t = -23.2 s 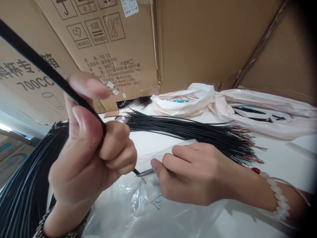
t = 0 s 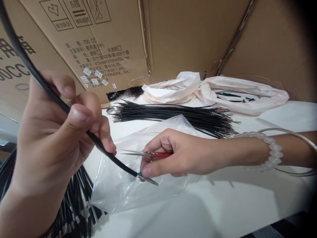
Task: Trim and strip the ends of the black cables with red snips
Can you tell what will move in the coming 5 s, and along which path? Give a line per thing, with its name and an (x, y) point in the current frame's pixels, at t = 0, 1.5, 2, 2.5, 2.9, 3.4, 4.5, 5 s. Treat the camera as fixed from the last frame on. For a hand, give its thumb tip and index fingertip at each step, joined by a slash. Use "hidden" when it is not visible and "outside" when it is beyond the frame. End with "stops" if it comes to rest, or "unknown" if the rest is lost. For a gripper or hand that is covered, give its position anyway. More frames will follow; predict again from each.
black cable: (67, 109) hidden (55, 99) (43, 99) (92, 119) (127, 108) (125, 129) (122, 142)
red snips: (154, 155) hidden hidden (173, 99) (183, 165) (173, 111) (184, 97) (159, 99)
right hand: (140, 185)/(143, 179) (159, 96)/(160, 102) (167, 80)/(170, 76) (139, 111)/(144, 117) (170, 140)/(180, 152) (142, 116)/(171, 121) unknown

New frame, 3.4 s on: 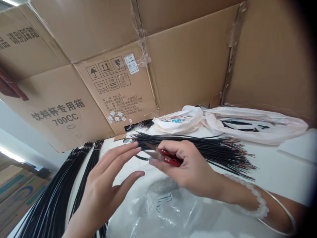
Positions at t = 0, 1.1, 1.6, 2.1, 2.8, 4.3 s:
black cable: (141, 157) (139, 171) (137, 180) (134, 164) (137, 165) (134, 160)
red snips: (167, 159) (170, 154) (156, 155) (176, 149) (170, 146) (169, 144)
left hand: (138, 170)/(139, 151) (141, 174)/(143, 171) (132, 179)/(140, 176) (128, 167)/(141, 158) (131, 168)/(142, 166) (130, 164)/(135, 165)
right hand: (148, 163)/(167, 165) (144, 171)/(157, 171) (143, 165)/(149, 171) (156, 155)/(165, 162) (150, 156)/(164, 154) (148, 151)/(158, 151)

